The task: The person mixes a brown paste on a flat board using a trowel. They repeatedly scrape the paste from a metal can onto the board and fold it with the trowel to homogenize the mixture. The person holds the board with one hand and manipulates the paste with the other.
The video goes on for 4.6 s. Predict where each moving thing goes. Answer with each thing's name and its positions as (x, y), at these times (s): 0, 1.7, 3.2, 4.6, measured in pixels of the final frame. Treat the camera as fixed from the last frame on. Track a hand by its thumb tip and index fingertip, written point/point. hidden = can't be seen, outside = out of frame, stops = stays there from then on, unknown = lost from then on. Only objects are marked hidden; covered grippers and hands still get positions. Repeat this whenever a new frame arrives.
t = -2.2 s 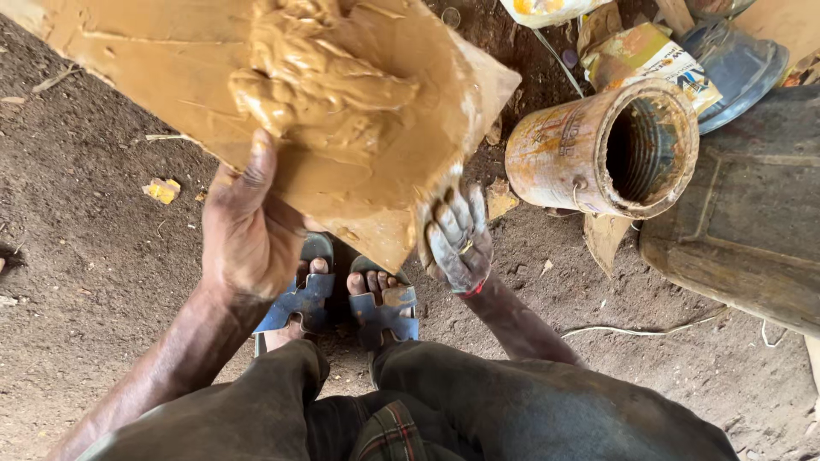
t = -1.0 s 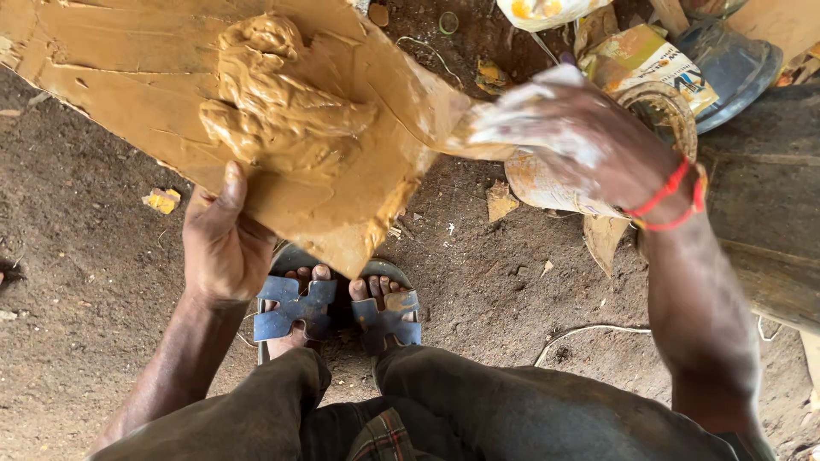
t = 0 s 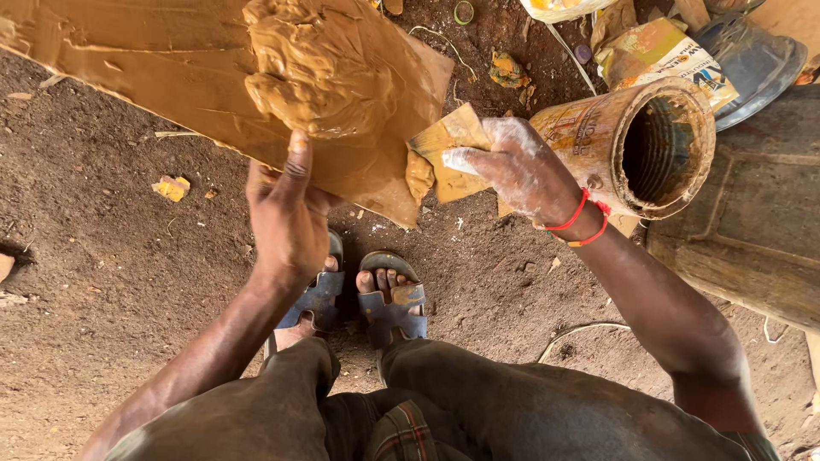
flat rectangular board with brown paste: (237, 58) (242, 76) (270, 121) (297, 137)
small flat metal scraper trowel: (455, 154) (445, 208) (436, 183) (392, 237)
left hand: (296, 145)/(291, 109) (257, 154)/(261, 135) (321, 178)/(320, 154) (285, 179)/(327, 174)
right hand: (488, 161)/(460, 151) (450, 205)/(447, 207) (456, 183)/(441, 181) (403, 217)/(379, 203)

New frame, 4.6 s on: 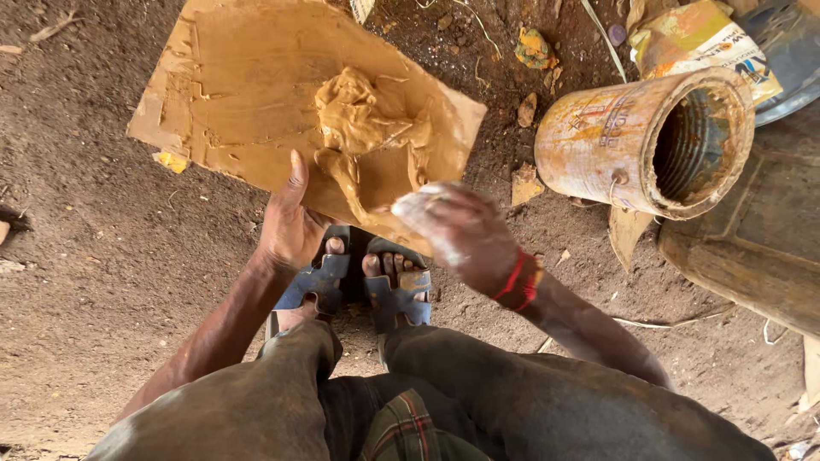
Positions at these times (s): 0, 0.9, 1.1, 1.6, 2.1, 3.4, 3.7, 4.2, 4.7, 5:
flat rectangular board with brown paste: (305, 109) (311, 110) (311, 105) (334, 113) (306, 110) (298, 100) (297, 98) (328, 90) (305, 101) (284, 93)
small flat metal scraper trowel: (404, 224) (406, 153) (426, 134) (398, 121) (453, 145) (430, 155) (398, 111) (388, 104) (476, 136) (474, 136)
left hand: (291, 155)/(335, 151) (309, 162)/(352, 156) (311, 162)/(338, 151) (302, 172)/(356, 164) (293, 169)/(332, 158) (298, 156)/(322, 146) (307, 167)/(324, 143) (319, 177)/(337, 154) (294, 147)/(318, 135) (292, 141)/(336, 127)
right hand: (416, 203)/(392, 187) (444, 170)/(410, 161) (441, 136)/(411, 128) (445, 122)/(412, 110) (485, 151)/(464, 135) (465, 144)/(439, 131) (451, 117)/(422, 110) (435, 94)/(403, 101) (498, 152)/(487, 133) (504, 150)/(485, 139)

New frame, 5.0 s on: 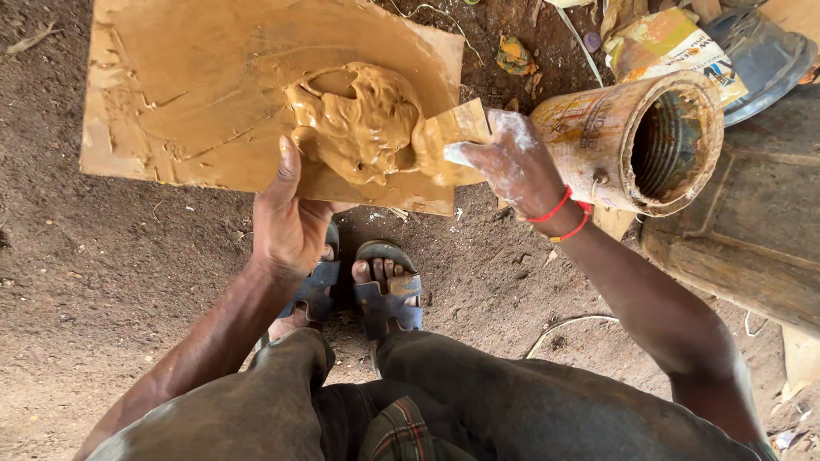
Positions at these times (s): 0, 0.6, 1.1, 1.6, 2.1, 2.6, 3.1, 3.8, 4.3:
flat rectangular board with brown paste: (272, 102) (295, 104) (277, 99) (300, 102) (308, 109) (305, 108) (262, 85) (276, 113) (272, 112)
small flat metal scraper trowel: (459, 141) (388, 139) (407, 181) (388, 114) (422, 143) (460, 205) (487, 214) (465, 102) (410, 110)
left hand: (281, 149)/(323, 135) (290, 154)/(335, 145) (290, 155)/(332, 148) (299, 167)/(337, 157) (281, 158)/(333, 157) (237, 138)/(304, 123) (220, 134)/(278, 126) (295, 178)/(309, 152) (206, 173)/(247, 166)
right hand: (489, 154)/(469, 143) (435, 143)/(412, 141) (433, 152)/(407, 148) (426, 142)/(390, 127) (462, 146)/(442, 138) (474, 234)/(468, 218) (490, 229)/(488, 216) (496, 113)/(487, 91) (430, 121)/(421, 106)

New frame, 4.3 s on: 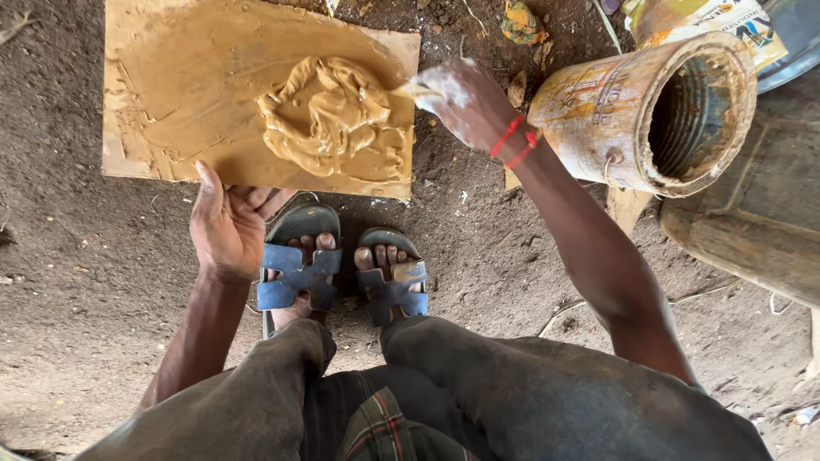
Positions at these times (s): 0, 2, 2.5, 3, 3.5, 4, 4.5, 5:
flat rectangular board with brown paste: (261, 100) (233, 70) (254, 76) (285, 111) (298, 130) stops
small flat metal scraper trowel: (410, 91) hidden (200, 145) (424, 75) (384, 92) (409, 125) (375, 131) (312, 76)
left hand: (197, 167)/(239, 158) (94, 154)/(120, 135) (117, 163)/(136, 137) (163, 165)/(175, 141) (198, 186)/(213, 171) (206, 190)/(215, 174) (209, 187)/(218, 182) (209, 188)/(219, 180)

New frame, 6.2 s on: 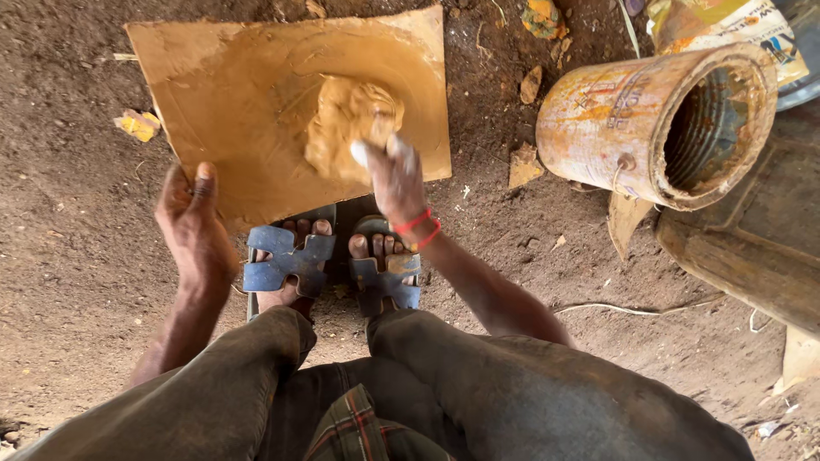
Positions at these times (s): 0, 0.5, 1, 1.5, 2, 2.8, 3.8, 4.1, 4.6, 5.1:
flat rectangular board with brown paste: (300, 110) (307, 109) (311, 113) (305, 112) (306, 112) (319, 114) (328, 133) (330, 133) (326, 124) (322, 123)
small flat metal scraper trowel: (378, 131) (388, 179) (309, 50) (404, 99) (402, 118) (423, 37) (438, 165) (407, 153) (401, 141) (399, 97)
left hand: (203, 166)/(205, 200) (202, 161)/(218, 150) (204, 163)/(214, 150) (203, 168)/(213, 155) (210, 171)/(216, 152) (220, 172)/(225, 157) (284, 204)/(299, 185) (285, 204)/(300, 187) (267, 189)/(276, 176) (268, 191)/(278, 178)
right hand: (370, 148)/(359, 136) (409, 194)/(391, 180) (333, 19)/(314, 31) (427, 87)/(410, 86) (402, 132)/(412, 126) (456, 62)/(438, 40) (446, 174)/(434, 169) (427, 153)/(424, 146) (436, 155)/(410, 138) (433, 123)/(410, 113)

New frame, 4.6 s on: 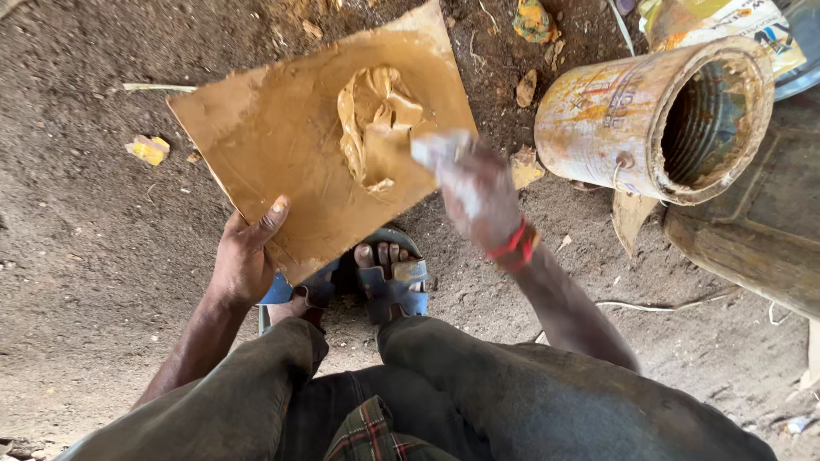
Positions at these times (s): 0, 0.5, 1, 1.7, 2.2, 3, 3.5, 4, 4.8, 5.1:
flat rectangular board with brown paste: (328, 138) (323, 138) (329, 133) (327, 132) (329, 126) stops
small flat metal scraper trowel: (400, 151) (396, 108) (374, 123) (380, 96) (374, 127) (430, 109) (431, 117) (438, 193) (416, 79) (459, 111)
left hand: (273, 204)/(282, 190) (274, 205)/(284, 193) (273, 222)/(287, 195) (285, 215)/(299, 190) (279, 208)/(291, 184) (280, 191)/(284, 179) (272, 187)/(274, 166) (264, 181)/(271, 162) (279, 184)/(279, 161) (272, 180)/(275, 159)
right hand: (436, 162)/(409, 147) (431, 131)/(408, 123) (412, 134)/(389, 126) (420, 107)/(402, 102) (405, 112)/(389, 111) (458, 107)/(440, 96) (451, 122)/(441, 116) (479, 197)/(454, 189) (448, 78)/(422, 67) (473, 121)/(465, 113)

